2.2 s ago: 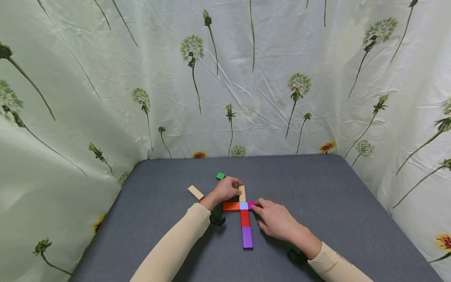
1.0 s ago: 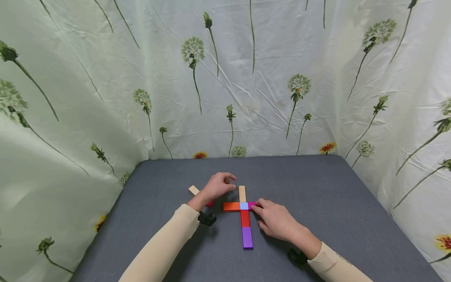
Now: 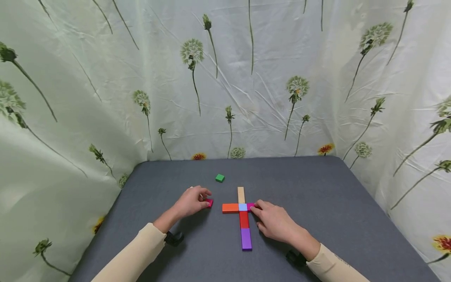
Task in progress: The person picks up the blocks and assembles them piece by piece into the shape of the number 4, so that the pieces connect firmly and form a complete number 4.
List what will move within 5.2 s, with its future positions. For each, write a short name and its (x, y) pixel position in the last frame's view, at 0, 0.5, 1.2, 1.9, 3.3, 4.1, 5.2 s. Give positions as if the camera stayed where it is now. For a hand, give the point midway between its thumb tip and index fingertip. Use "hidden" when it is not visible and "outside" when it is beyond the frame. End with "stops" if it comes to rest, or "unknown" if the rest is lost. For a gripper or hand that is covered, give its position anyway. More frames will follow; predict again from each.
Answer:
small pink square block: (209, 203) (209, 203) (209, 204) (215, 207) stops
left hand: (208, 201) (208, 204) (207, 207) (213, 210) (217, 210) (218, 205) (197, 191)

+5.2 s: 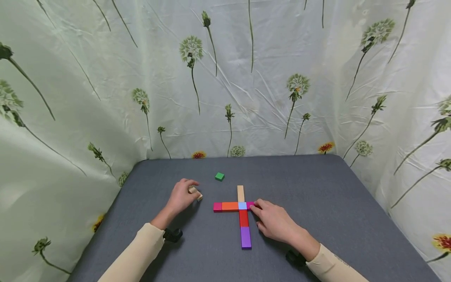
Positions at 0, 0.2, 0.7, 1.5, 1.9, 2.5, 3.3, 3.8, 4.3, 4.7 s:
long plain wooden block: (195, 193) (195, 192) (195, 192) (197, 191) (199, 190) (208, 191) (216, 193) stops
left hand: (197, 190) (194, 189) (192, 191) (195, 190) (198, 189) (207, 189) (213, 193) stops

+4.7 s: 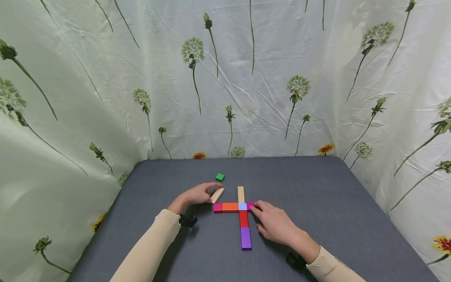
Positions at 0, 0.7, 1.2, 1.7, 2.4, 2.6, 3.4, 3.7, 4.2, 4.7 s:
small green square block: (220, 177) (220, 177) (220, 177) (220, 177) (221, 178) (221, 178) (220, 180) (222, 181) (224, 184) (224, 185)
left hand: (214, 195) (216, 193) (215, 179) (215, 173) (219, 175) (219, 177) (217, 178) (219, 179) (222, 182) (222, 184)

